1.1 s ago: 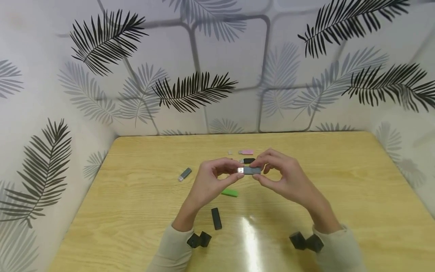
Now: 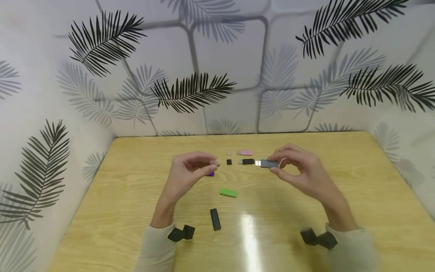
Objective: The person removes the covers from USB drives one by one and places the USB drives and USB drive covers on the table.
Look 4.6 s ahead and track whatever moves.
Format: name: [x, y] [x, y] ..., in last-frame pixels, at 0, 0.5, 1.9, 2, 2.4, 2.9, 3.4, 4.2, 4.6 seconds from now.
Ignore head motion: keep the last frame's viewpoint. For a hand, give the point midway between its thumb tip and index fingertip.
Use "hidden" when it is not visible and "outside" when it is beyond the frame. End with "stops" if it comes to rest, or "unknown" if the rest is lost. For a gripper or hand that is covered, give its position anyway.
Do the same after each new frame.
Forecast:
gray USB drive: [268, 163] [267, 163] [257, 162] [256, 162] [251, 166] [250, 169] stops
clear USB cover: [215, 163] [220, 164] [227, 166] [227, 166] [228, 168] stops
left hand: [217, 162] [222, 162] [229, 164] [229, 164] [230, 166] [231, 166] [231, 167] [229, 167] [222, 165]
right hand: [269, 166] [266, 163] [256, 162] [256, 162] [252, 165] [251, 167] [250, 169] [252, 167] [254, 162]

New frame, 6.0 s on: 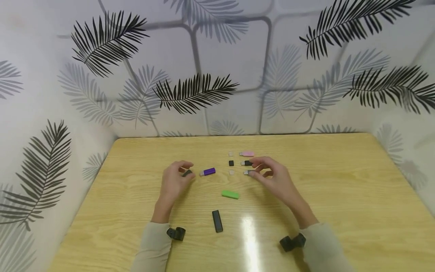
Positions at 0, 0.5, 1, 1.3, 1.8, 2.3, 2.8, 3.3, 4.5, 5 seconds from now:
gray USB drive: [187, 173] [187, 174] [188, 178] [194, 178] [206, 177] [215, 178] [222, 180] [230, 179] [242, 181] [253, 177]
clear USB cover: hidden [183, 178] [183, 181] [189, 180] [200, 179] [208, 180] [214, 181] [221, 180] [233, 181] [224, 176]
left hand: [197, 167] [189, 173] [189, 176] [194, 177] [205, 176] [213, 176] [219, 178] [225, 177] [235, 179] [227, 174]
right hand: [248, 165] [242, 168] [232, 174] [227, 174] [223, 170] [222, 173] [225, 177] [233, 177] [242, 179] [253, 176]

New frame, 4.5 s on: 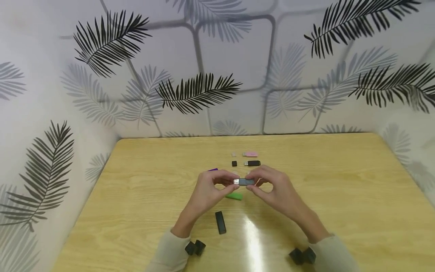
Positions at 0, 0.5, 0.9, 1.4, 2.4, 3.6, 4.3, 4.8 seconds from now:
gray USB drive: [245, 182] [257, 178] [259, 176] [260, 177] [261, 180] [259, 183] stops
clear USB cover: [236, 182] [227, 177] [229, 178] [228, 178] [229, 181] [235, 183] stops
left hand: [238, 180] [230, 175] [232, 175] [230, 175] [231, 178] [236, 179] [233, 178] [228, 178]
right hand: [245, 180] [256, 177] [258, 176] [259, 176] [261, 179] [259, 180] [259, 177] [261, 176]

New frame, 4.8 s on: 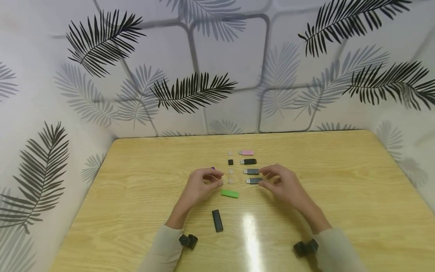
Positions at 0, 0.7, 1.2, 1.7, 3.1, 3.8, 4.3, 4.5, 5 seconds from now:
green USB drive: [232, 194] [232, 194] [233, 195] [239, 194] [247, 192] [250, 192] [252, 191] [262, 184] [262, 183]
green USB cover: [224, 193] [224, 193] [224, 195] [230, 195] [237, 191] [239, 192] [238, 191] [228, 184] [228, 183]
left hand: [224, 177] [227, 187] [228, 191] [233, 192] [240, 188] [241, 188] [239, 187] [231, 182] [230, 180]
right hand: [257, 174] [255, 177] [250, 182] [244, 188] [247, 189] [250, 190] [254, 188] [262, 183] [264, 182]

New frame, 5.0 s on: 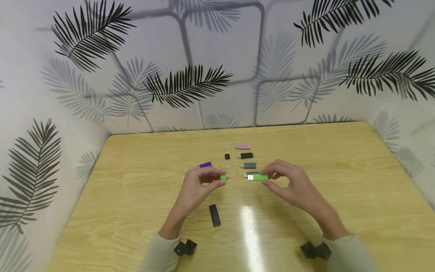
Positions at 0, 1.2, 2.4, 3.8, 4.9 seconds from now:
green USB drive: [258, 178] [254, 183] [253, 186] stops
green USB cover: [224, 178] [225, 183] [227, 185] stops
left hand: [226, 175] [226, 180] [229, 182] [226, 181] [204, 165]
right hand: [260, 176] [256, 181] [254, 182] [256, 181] [250, 181]

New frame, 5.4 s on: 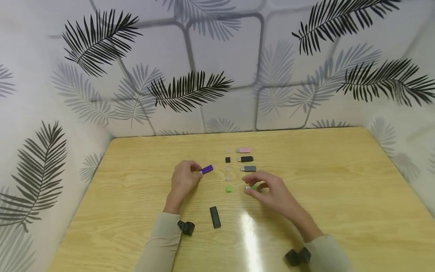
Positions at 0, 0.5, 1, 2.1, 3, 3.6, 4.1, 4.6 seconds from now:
purple USB drive with clear cover: [206, 170] [206, 173] [208, 177] [212, 183] [221, 184] [232, 185] [237, 187] [239, 189]
left hand: [204, 169] [204, 172] [206, 176] [209, 181] [217, 181] [226, 181] [232, 184] [233, 187]
right hand: [243, 182] [232, 181] [222, 177] [215, 179] [221, 181] [231, 182] [237, 185] [239, 187]

